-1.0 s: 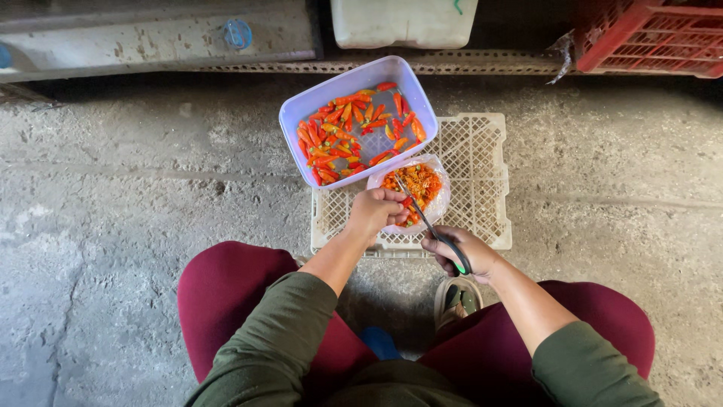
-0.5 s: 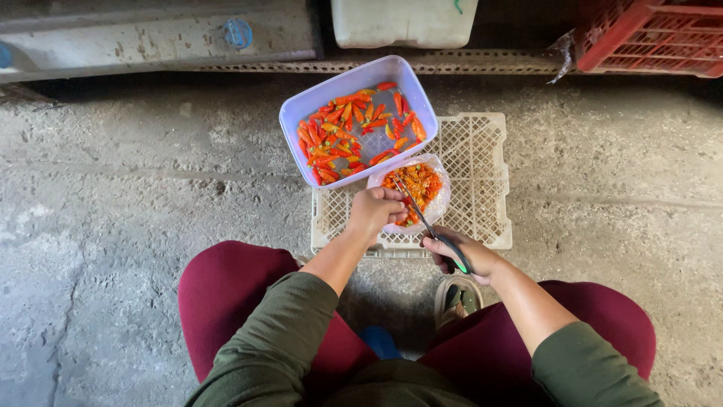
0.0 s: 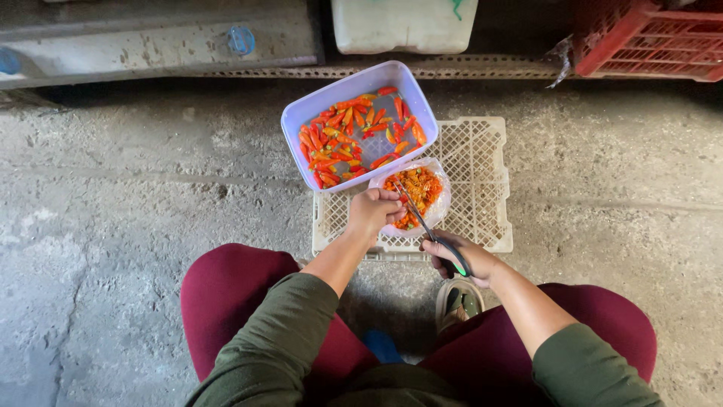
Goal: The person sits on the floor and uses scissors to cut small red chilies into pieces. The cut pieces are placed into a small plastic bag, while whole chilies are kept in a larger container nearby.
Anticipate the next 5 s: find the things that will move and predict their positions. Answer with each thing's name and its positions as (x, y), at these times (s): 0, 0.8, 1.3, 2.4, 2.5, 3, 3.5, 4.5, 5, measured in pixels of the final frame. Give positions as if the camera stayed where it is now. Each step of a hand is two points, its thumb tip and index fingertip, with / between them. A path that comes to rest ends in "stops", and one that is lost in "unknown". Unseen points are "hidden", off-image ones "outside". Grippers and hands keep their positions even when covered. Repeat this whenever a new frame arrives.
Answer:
black and green scissors: (434, 237) (432, 238) (429, 238) (433, 240) (438, 243) (443, 241) (440, 247) (445, 249) (451, 245)
left hand: (398, 203)/(398, 199) (397, 205)/(396, 201) (399, 207)/(399, 202) (402, 202)/(398, 198) (406, 203)/(401, 197) (353, 140)/(357, 138) (360, 154)/(362, 153) (357, 131)/(356, 127) (404, 166)/(401, 157)
right hand: (425, 242)/(421, 247) (423, 244)/(420, 248) (419, 246)/(423, 254) (425, 249)/(425, 253) (427, 249)/(428, 255) (432, 252)/(437, 258) (427, 258)/(433, 264) (430, 259)/(433, 262) (437, 250)/(434, 247)

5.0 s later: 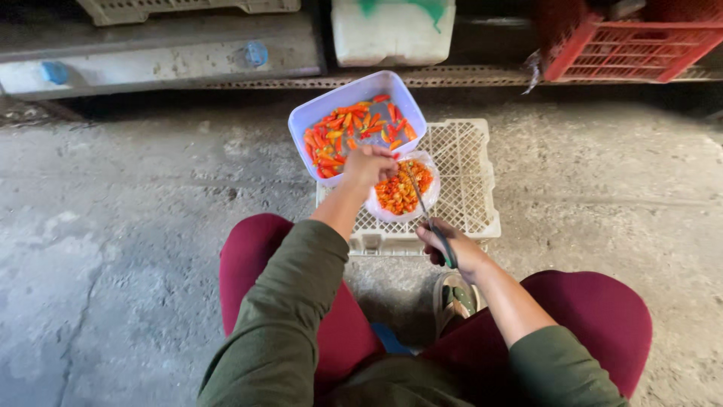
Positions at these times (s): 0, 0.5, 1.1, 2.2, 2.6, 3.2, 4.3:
black and green scissors: (432, 226) (427, 229) (418, 233) (416, 228) (416, 226) (417, 225) (411, 225)
small red chili: (394, 156) (403, 196) (397, 203) (399, 203) (393, 195) hidden hidden
left hand: (391, 163)/(388, 155) (399, 198)/(398, 195) (391, 200)/(390, 197) (394, 201)/(393, 198) (392, 198)/(387, 192) (375, 170)/(375, 169) (353, 154)/(354, 146)
right hand: (418, 229)/(417, 231) (416, 234)/(416, 239) (406, 239)/(408, 245) (402, 231)/(408, 240) stops

